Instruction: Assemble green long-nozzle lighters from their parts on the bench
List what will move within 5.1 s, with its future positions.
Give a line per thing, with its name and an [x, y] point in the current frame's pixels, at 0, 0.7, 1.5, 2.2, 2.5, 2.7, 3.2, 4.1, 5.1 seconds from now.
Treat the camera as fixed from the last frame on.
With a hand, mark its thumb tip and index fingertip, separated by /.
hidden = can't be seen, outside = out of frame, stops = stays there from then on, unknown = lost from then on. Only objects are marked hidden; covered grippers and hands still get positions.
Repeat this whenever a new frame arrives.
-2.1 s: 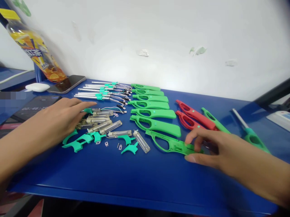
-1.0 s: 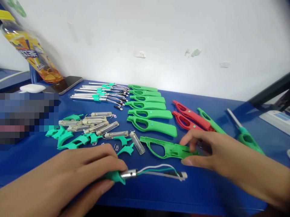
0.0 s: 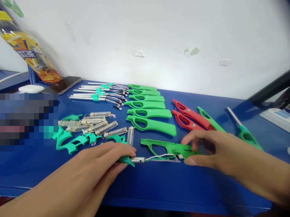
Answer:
open green lighter shell half: [171, 148] [172, 154] stops
metal nozzle with teal collar and wires: [127, 160] [131, 154] [128, 150] stops
left hand: [122, 166]/[133, 151] [125, 156]/[142, 149] [113, 157]/[142, 150] [109, 160]/[143, 149] [108, 160]/[143, 149] [110, 158]/[143, 149] [109, 159]/[143, 151] [111, 158]/[144, 150] [114, 156]/[143, 149]
right hand: [187, 160]/[185, 150] [187, 162]/[183, 150] [187, 163]/[186, 152] [185, 162]/[183, 150] [183, 162]/[182, 149] [183, 161]/[182, 149] [182, 159]/[181, 147] [175, 161]/[179, 157] [172, 152]/[177, 157]

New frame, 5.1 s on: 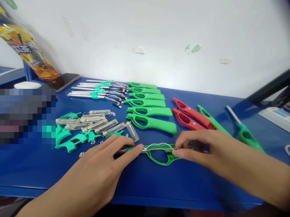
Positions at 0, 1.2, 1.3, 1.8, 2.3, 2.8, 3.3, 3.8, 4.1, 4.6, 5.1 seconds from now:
left hand: [114, 155]/[144, 147] [120, 154]/[144, 148] [119, 155]/[144, 148] [119, 155]/[144, 147] [120, 155]/[144, 147] [120, 156]/[144, 147] [121, 157]/[143, 148] [124, 155]/[144, 146] [124, 156]/[143, 146] [126, 155]/[144, 146] [121, 155]/[144, 147]
right hand: [173, 151]/[177, 155] [171, 150]/[175, 151] [171, 149]/[175, 152] [170, 149]/[174, 151] [170, 148]/[174, 148] [168, 145]/[174, 147] [168, 146]/[174, 147] [168, 145]/[173, 145] [167, 145]/[174, 145] [170, 147]/[172, 144] [171, 150]/[176, 149]

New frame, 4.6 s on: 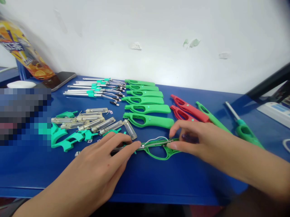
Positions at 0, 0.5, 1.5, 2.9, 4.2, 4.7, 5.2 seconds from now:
right hand: [168, 144]/[170, 141] [169, 147]/[175, 145] [170, 147]/[169, 144] [171, 150]/[173, 150] [176, 150]/[164, 136] [174, 146]/[162, 138] [173, 146]/[166, 141]

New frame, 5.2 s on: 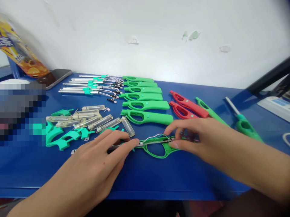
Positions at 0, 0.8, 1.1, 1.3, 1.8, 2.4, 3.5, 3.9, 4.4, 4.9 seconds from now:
right hand: [172, 142]/[165, 137] [173, 142]/[164, 139] [172, 144]/[167, 139] [172, 144]/[169, 141] [173, 145]/[170, 142] [172, 142]/[171, 139] [171, 142]/[171, 140] [169, 141]/[168, 138] stops

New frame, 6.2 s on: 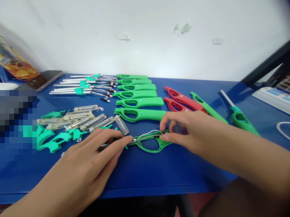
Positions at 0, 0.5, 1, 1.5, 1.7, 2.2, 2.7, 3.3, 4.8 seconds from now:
metal nozzle with teal collar and wires: [116, 143] [115, 143] [115, 143] [115, 143] [115, 143] [116, 143] [116, 143] [116, 142] [112, 149]
left hand: [118, 152]/[133, 140] [117, 151]/[134, 139] [117, 151]/[134, 139] [117, 151]/[134, 139] [117, 151]/[133, 139] [116, 152]/[133, 139] [118, 151]/[134, 139] [114, 152]/[133, 140] [104, 136]/[114, 136]
right hand: [163, 137]/[163, 134] [163, 136]/[162, 134] [162, 135]/[162, 133] [160, 136]/[162, 133] [159, 135]/[161, 133] [161, 135]/[162, 133] [161, 135]/[161, 132] [158, 125]/[159, 130] [168, 142]/[162, 139]

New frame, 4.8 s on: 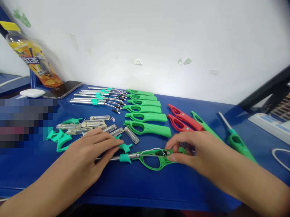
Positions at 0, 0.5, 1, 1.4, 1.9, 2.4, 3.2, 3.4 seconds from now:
open green lighter shell half: [164, 159] [163, 159] [163, 159] [163, 157] [162, 155] [161, 155] stops
metal nozzle with teal collar and wires: [123, 158] [122, 156] [123, 155] [121, 154] [118, 153] stops
teal plastic trigger: [126, 147] [140, 164] [141, 161] [142, 160] [140, 159] [140, 160] [139, 157] [139, 157]
small dark purple-handled tool: hidden [179, 144] [179, 145] [175, 147] [167, 149] [166, 149] [167, 151] [168, 150]
left hand: [118, 145]/[125, 146] [114, 159]/[139, 153] [120, 162]/[141, 152] [118, 160]/[138, 153] [118, 160]/[134, 154] [118, 159]/[135, 155] [123, 159]/[130, 153] [123, 161]/[130, 153]
right hand: [171, 157]/[165, 154] [162, 148]/[162, 150] [161, 147]/[162, 149] [153, 156]/[148, 151] [146, 160]/[141, 158] [142, 163]/[145, 158] [145, 159]/[136, 155] [147, 155]/[138, 153]

